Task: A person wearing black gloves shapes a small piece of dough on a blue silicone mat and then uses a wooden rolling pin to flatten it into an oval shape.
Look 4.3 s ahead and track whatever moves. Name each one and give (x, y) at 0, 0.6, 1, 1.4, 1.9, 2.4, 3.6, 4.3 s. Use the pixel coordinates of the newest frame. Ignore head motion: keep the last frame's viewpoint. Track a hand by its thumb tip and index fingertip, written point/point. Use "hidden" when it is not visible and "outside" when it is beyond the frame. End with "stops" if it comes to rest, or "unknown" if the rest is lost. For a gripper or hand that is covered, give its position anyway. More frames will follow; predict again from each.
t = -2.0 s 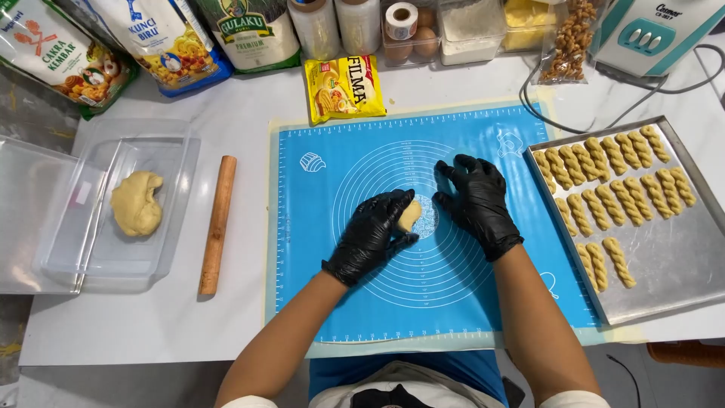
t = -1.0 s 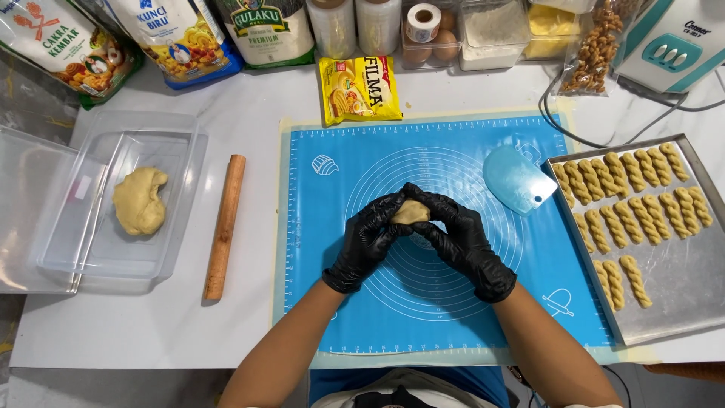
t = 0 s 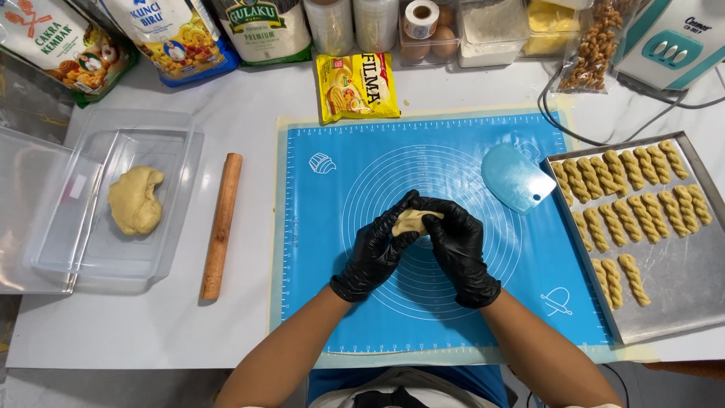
left hand: (422, 228)/(414, 198) (405, 206)/(413, 197) (411, 215)/(406, 191) (411, 220)/(404, 205) (394, 208)/(404, 197) (409, 224)/(406, 200) (412, 232)/(401, 228) (400, 223)/(398, 208)
right hand: (423, 210)/(422, 203) (419, 208)/(416, 198) (411, 220)/(411, 194) (415, 225)/(415, 210) (413, 223)/(415, 215) (430, 209)/(427, 190) (443, 201)/(422, 185) (411, 226)/(416, 215)

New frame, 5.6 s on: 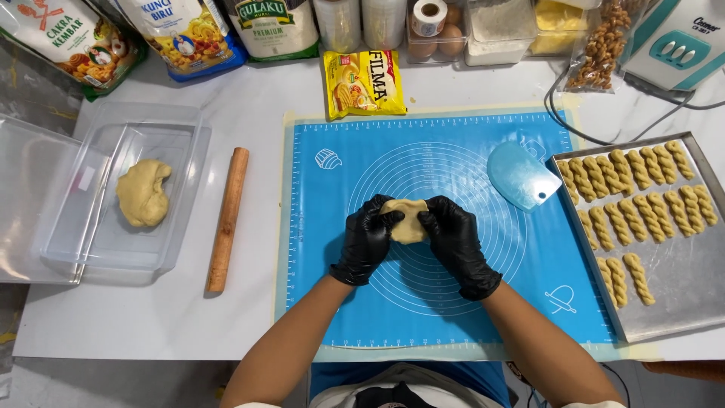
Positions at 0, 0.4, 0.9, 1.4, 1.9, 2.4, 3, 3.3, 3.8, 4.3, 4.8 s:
small piece of yellow dough: (406, 220) (406, 226) (416, 204) (419, 215) (405, 220) (422, 219) (415, 214) (417, 210) (414, 210) (420, 207) (411, 211)
left hand: (401, 209)/(396, 203) (402, 211)/(402, 210) (418, 210)/(412, 206) (425, 205)/(423, 192) (405, 200)/(399, 192) (420, 228)/(419, 236) (411, 196)/(413, 193) (413, 197)/(416, 188) (406, 205)/(405, 200) (417, 211)/(410, 203) (406, 198)/(404, 187)
right hand: (419, 208)/(415, 211) (403, 221)/(406, 214) (417, 207)/(424, 204) (420, 215)/(426, 213) (403, 216)/(410, 209) (426, 205)/(435, 206) (395, 225)/(417, 195) (404, 220)/(424, 200) (406, 220)/(427, 200) (424, 206)/(428, 199) (406, 217)/(413, 204)

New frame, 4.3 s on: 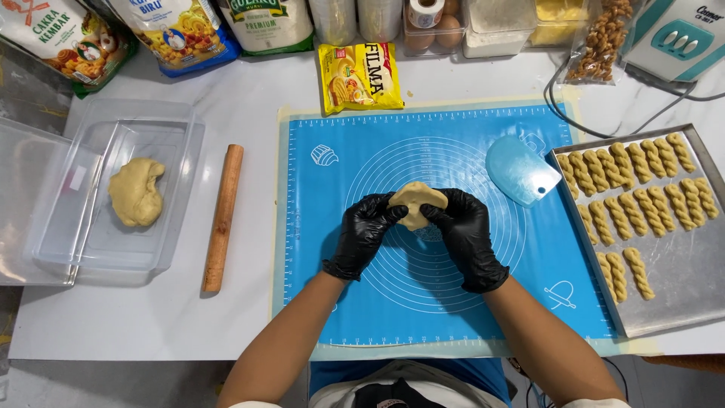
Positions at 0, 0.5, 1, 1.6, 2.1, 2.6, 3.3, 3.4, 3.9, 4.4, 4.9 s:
small piece of yellow dough: (417, 204) (407, 208) (422, 201) (408, 209) (411, 219) (410, 216) (412, 221) (410, 223) (402, 224) (404, 227) (403, 221)
left hand: (414, 209)/(406, 200) (403, 196)/(400, 184) (427, 214)/(409, 179) (399, 201)/(396, 194) (410, 211)/(405, 205) (414, 208)/(410, 188) (409, 211)/(412, 193) (412, 216)/(413, 198) (407, 212)/(402, 201) stops
right hand: (421, 202)/(425, 196) (403, 214)/(409, 201) (414, 196)/(414, 197) (428, 216)/(423, 202) (407, 216)/(415, 210) (415, 208)/(419, 203) (415, 202)/(423, 169) (408, 205)/(423, 168) (400, 218)/(408, 196) (404, 222)/(409, 203) (407, 215)/(410, 202)

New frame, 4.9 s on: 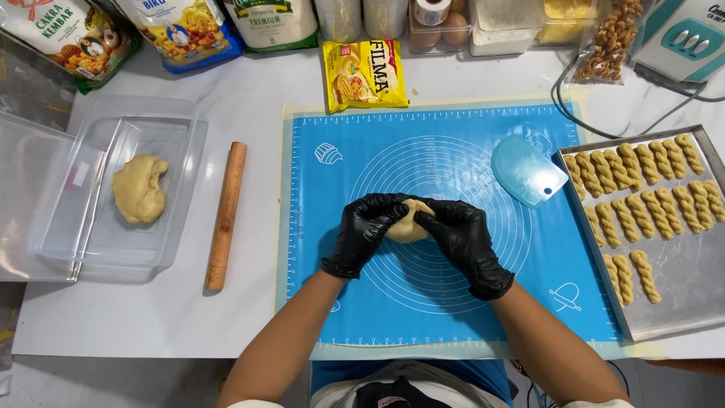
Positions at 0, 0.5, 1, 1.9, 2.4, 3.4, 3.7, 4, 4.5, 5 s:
small piece of yellow dough: (409, 221) (414, 222) (414, 230) (418, 225) (426, 221) (425, 214) (429, 217) (428, 219) (427, 221) (421, 216)
left hand: (411, 207)/(409, 198) (388, 194)/(401, 183) (422, 216)/(418, 200) (397, 200)/(407, 196) (443, 228)/(433, 238) (425, 205)/(418, 203) (434, 209)/(425, 210) (436, 209)/(429, 202) (427, 211)/(425, 202) (413, 196)/(414, 195)
right hand: (413, 216)/(416, 202) (417, 207)/(424, 200) (417, 205)/(417, 190) (446, 190)/(439, 208) (461, 188)/(448, 203) (431, 207)/(429, 201) (436, 200)/(437, 199) (431, 214)/(437, 204) (445, 210)/(436, 191) (431, 201)/(431, 203)

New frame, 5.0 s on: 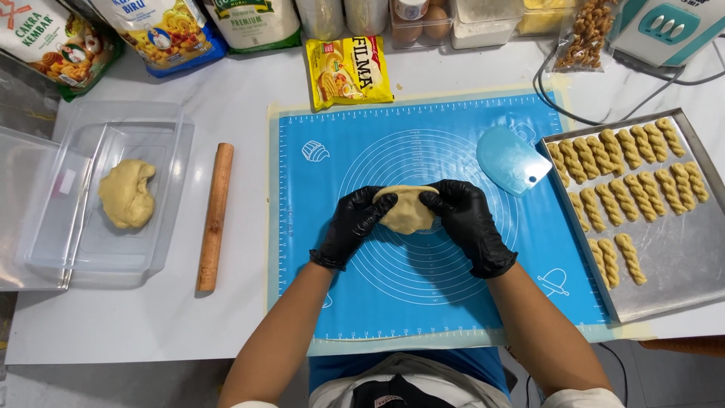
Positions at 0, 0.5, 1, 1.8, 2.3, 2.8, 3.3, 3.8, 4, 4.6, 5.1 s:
small piece of yellow dough: (407, 209) (412, 207) (417, 205) (405, 211) (420, 220) (418, 209) stops
left hand: (398, 189)/(399, 188) (411, 208)/(399, 185) (408, 197)/(396, 169) (360, 179)/(361, 162) (342, 177)/(343, 160) (409, 212)/(409, 194) (413, 224)/(418, 207) (418, 216)/(409, 171) (420, 217)/(399, 161) (398, 210)/(414, 188) (395, 207)/(407, 184)
right hand: (416, 194)/(417, 196) (421, 202)/(426, 200) (421, 200)/(431, 193) (367, 185)/(361, 149) (369, 206)/(350, 174) (404, 173)/(399, 160) (414, 210)/(421, 203) (421, 226)/(421, 208) (417, 223)/(420, 207) (409, 221)/(418, 211) (416, 227)/(424, 216)

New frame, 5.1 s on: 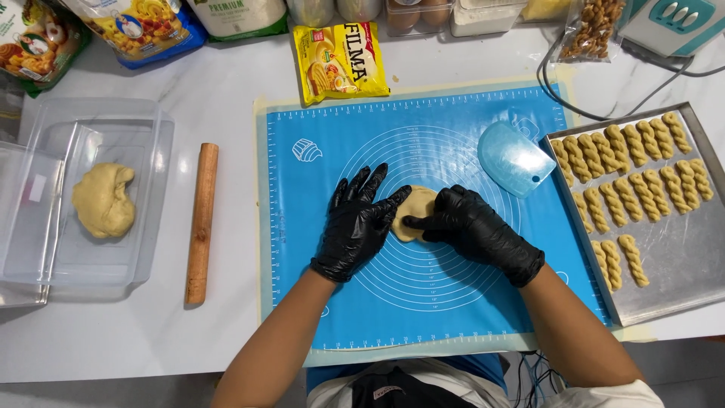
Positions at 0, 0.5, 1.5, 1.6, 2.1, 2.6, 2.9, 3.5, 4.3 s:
left hand: (395, 214)/(408, 190) (396, 212)/(409, 186) (405, 212)/(419, 185) (401, 210)/(414, 182) (411, 218)/(410, 175) (404, 221)/(402, 177) (395, 215)/(395, 173) (404, 221)/(408, 186) (409, 220)/(417, 185)
right hand: (417, 232)/(425, 220) (422, 233)/(421, 231) (412, 238)/(426, 200) (415, 239)/(427, 202) (418, 219)/(407, 193) (412, 229)/(395, 209) (410, 232)/(396, 215) (416, 221)/(403, 195) (409, 240)/(402, 195)

